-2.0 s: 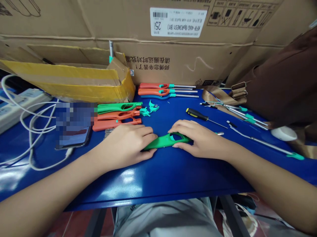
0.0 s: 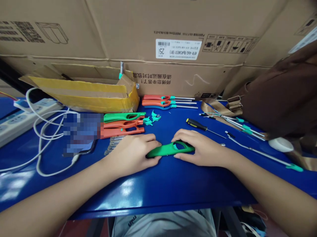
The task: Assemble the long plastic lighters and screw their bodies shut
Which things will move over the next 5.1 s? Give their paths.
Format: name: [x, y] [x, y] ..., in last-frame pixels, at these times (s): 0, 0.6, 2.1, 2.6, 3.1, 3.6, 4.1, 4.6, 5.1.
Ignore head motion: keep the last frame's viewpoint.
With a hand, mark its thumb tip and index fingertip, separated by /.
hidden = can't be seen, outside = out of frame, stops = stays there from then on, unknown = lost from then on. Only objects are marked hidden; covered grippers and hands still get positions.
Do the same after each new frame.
green lighter cover half-shell: [166, 149] [167, 149] [167, 132] stops
green lighter body with trigger and metal tube: [167, 154] [167, 153] [168, 147] stops
left hand: [157, 155]/[160, 151] [158, 155]/[160, 149] [163, 153]/[166, 146] stops
right hand: [176, 156]/[173, 147] [175, 154]/[172, 146] [190, 150]/[188, 147] [195, 148]/[198, 149] [193, 145]/[196, 149] [188, 147]/[191, 146] [185, 145]/[188, 145] stops

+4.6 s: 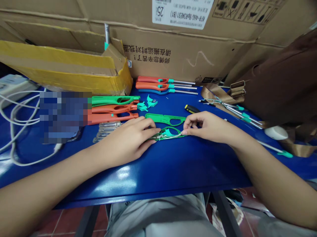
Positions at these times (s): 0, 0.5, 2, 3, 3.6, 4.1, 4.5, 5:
left hand: [154, 140]/[161, 133] [154, 139]/[162, 132] [154, 139]/[161, 132] [154, 142]/[169, 139] [153, 142]/[169, 140] [155, 140]/[167, 135] [155, 140]/[166, 136] [156, 143]/[165, 131]
right hand: [179, 134]/[186, 133] [180, 133]/[186, 134] [175, 137]/[176, 132] [175, 137]/[177, 140] [176, 134]/[176, 139] [176, 136]/[177, 140] [175, 136]/[176, 141] [172, 137]/[172, 131]

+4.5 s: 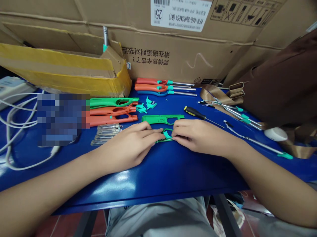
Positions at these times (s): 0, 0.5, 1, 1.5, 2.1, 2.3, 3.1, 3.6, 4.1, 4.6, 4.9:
left hand: [154, 143]/[165, 139] [155, 145]/[164, 134] [158, 145]/[165, 140] [158, 144]/[164, 141] [155, 139]/[160, 129] [155, 139]/[160, 128] [155, 138]/[159, 128] [155, 138]/[159, 128] [155, 138]/[160, 128] [156, 142]/[162, 130] [156, 142]/[162, 131]
right hand: [174, 138]/[176, 143] [171, 139]/[171, 133] [170, 145]/[167, 140] [169, 144]/[166, 139] [184, 136]/[181, 135] [182, 132]/[181, 135] [182, 133]/[183, 133] [181, 132]/[183, 133] [179, 132]/[183, 135] [176, 135]/[182, 136] [180, 140]/[184, 140]

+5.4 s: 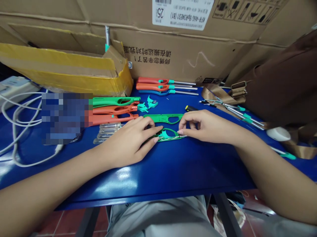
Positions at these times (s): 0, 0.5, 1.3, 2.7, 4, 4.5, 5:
green lighter cover half-shell: [163, 118] [163, 118] [163, 119] [159, 130] stops
left hand: [158, 139]/[164, 129] [158, 141]/[165, 139] [149, 127]/[150, 126] [154, 136]/[157, 129] [151, 137]/[155, 130] [150, 136]/[153, 129] [154, 135]/[156, 130]
right hand: [179, 133]/[181, 133] [175, 138]/[174, 141] [179, 125]/[180, 125] [171, 136]/[166, 127] [169, 136]/[164, 127] [171, 136]/[164, 127] [171, 134]/[166, 128]

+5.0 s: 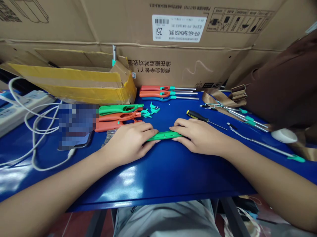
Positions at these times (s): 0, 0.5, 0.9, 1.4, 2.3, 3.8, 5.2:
green lighter cover half-shell: [163, 134] [165, 134] [164, 135] [162, 134] [162, 130] [172, 121] [172, 121]
left hand: [158, 140]/[159, 135] [158, 139]/[158, 134] [157, 142]/[158, 134] [160, 143]/[159, 133] [160, 143]/[159, 131] [159, 147]/[162, 140] [156, 146]/[169, 140]
right hand: [174, 138]/[169, 133] [176, 140]/[173, 133] [180, 137]/[178, 132] [179, 133]/[175, 132] [179, 131]/[178, 128] [190, 141]/[186, 144] [186, 139]/[185, 145]

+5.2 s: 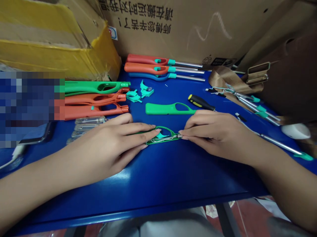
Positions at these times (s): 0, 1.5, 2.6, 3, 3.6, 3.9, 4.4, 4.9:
left hand: [145, 144]/[163, 135] [148, 149]/[162, 142] [144, 149]/[162, 141] [148, 149]/[160, 140] [145, 149]/[162, 143] [145, 150]/[163, 143] [147, 150]/[159, 144] [149, 150]/[159, 143]
right hand: [186, 134]/[183, 141] [178, 144]/[173, 143] [178, 148]/[169, 144] [178, 149]/[170, 145] [178, 149]/[171, 142] [176, 151]/[168, 143] [175, 155]/[166, 145] [175, 157]/[165, 147]

